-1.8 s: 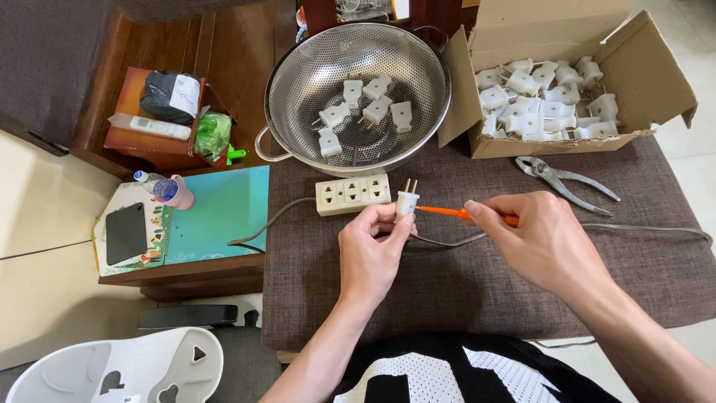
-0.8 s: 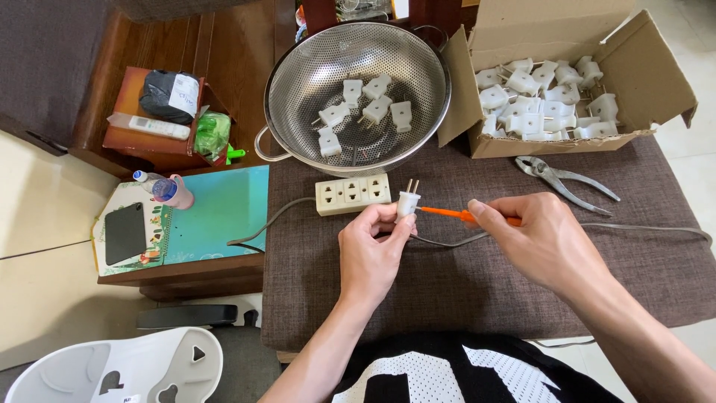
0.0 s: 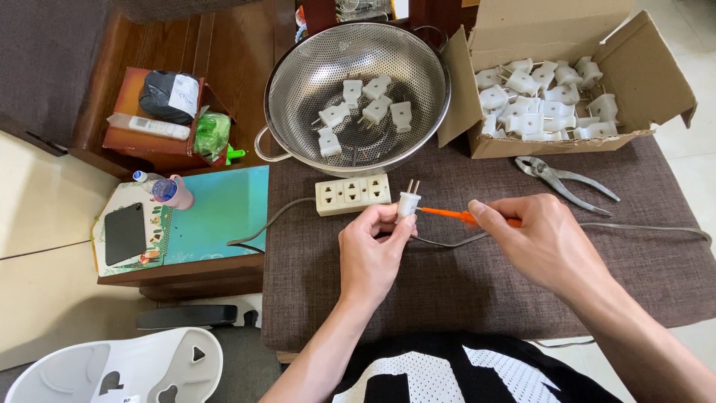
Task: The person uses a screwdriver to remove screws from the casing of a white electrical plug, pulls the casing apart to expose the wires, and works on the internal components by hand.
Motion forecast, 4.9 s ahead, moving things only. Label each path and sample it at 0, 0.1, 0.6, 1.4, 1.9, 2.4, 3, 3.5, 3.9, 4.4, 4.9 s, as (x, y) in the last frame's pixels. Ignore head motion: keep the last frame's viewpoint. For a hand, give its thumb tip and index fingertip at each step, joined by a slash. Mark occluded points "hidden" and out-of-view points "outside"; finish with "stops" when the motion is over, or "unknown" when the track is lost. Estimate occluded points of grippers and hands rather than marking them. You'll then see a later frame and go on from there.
white plug with grey cord: (408, 204) (408, 204) (408, 204) (407, 203) (408, 198) (409, 199) (412, 199) (428, 237) (436, 241) (439, 227) (446, 215)
orange screwdriver: (467, 216) (467, 216) (467, 216) (467, 216) (477, 209) (480, 173) (487, 169) stops
left hand: (413, 219)/(411, 219) (413, 219)/(411, 219) (413, 219)/(411, 220) (413, 218)/(411, 221) (414, 213)/(411, 207) (416, 213)/(410, 207) (417, 212)/(408, 180) (417, 231)/(428, 248) (442, 228)/(434, 245) (341, 207)/(334, 203) (364, 217)/(320, 188)
right hand: (473, 203)/(466, 232) (473, 203)/(467, 233) (474, 202)/(466, 231) (474, 202)/(466, 235) (486, 201)/(479, 234) (489, 184)/(491, 156) (447, 281)/(480, 300) (431, 256)/(415, 203) (425, 252)/(422, 236) (429, 242)/(433, 214) (434, 232)/(436, 210)

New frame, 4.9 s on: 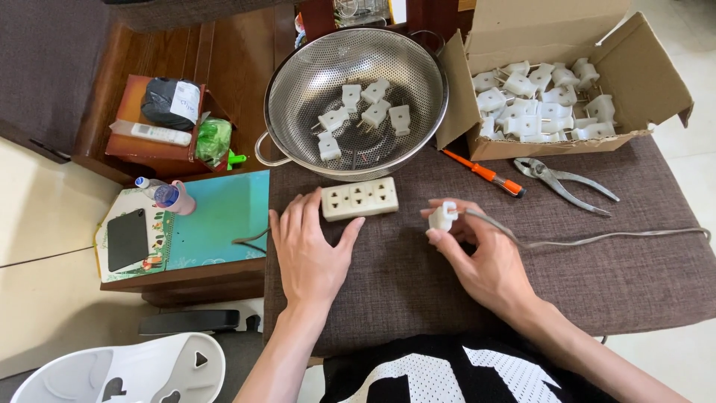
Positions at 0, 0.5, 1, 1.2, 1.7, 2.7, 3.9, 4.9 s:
white plug with grey cord: (443, 217) (488, 99) (426, 109) (437, 155) (408, 181) (403, 186) stops
cream power strip: (359, 198) (373, 205) (372, 204) (372, 205) (375, 206) (380, 199) stops
left hand: (362, 221)/(318, 192) (367, 223)/(332, 199) (367, 223)/(331, 199) (368, 221)/(332, 200) (374, 226)/(335, 197) stops
right hand: (431, 234)/(433, 213) (467, 118)/(466, 95) (414, 146)/(404, 116) (426, 175)/(425, 158) (405, 200)/(420, 193) (431, 235)/(433, 194) (432, 231)/(436, 199) (433, 230)/(437, 199)

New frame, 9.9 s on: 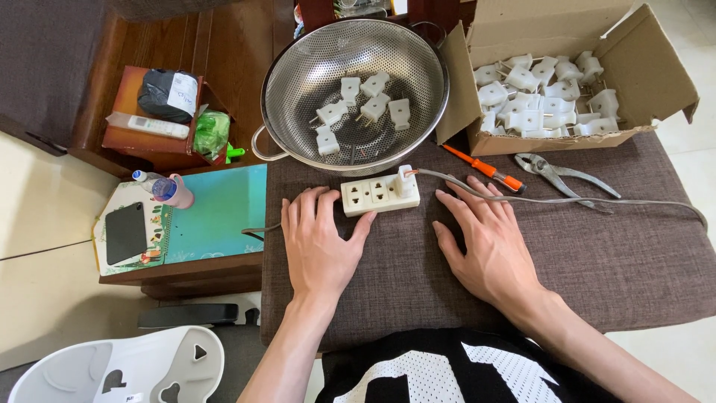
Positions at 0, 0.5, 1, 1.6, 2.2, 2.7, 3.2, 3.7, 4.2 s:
left hand: (373, 215)/(337, 197) (350, 206)/(349, 219) (385, 246)/(396, 287) (448, 227)/(485, 240) (449, 254)/(489, 247) (469, 252)/(507, 250) (452, 257)/(479, 289) (444, 244)/(468, 259) (379, 254)/(416, 217)
right hand: (436, 226)/(440, 196) (451, 233)/(474, 272) (445, 233)/(463, 270) (407, 275)/(427, 311) (431, 295)/(415, 296) (432, 288)/(427, 289) (422, 302)/(386, 252) (410, 278)/(410, 281) (477, 230)/(488, 287)

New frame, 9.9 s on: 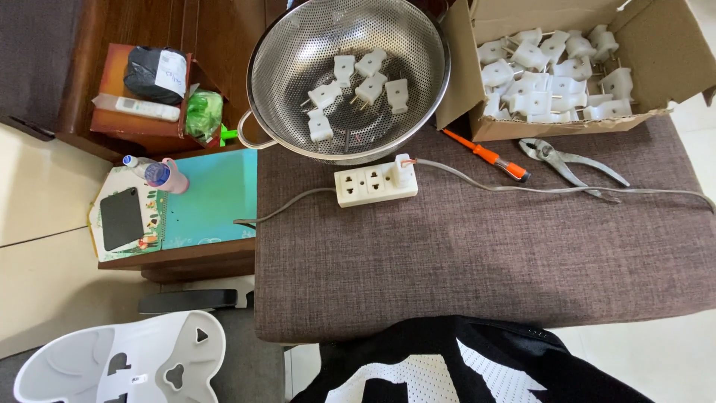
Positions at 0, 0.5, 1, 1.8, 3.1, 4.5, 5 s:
white plug with grey cord: (403, 170) (403, 170) (403, 170) (412, 185) (436, 171) (421, 203) (412, 204)
cream power strip: (376, 184) (376, 184) (376, 184) (385, 194) (386, 193) (332, 188) (332, 188)

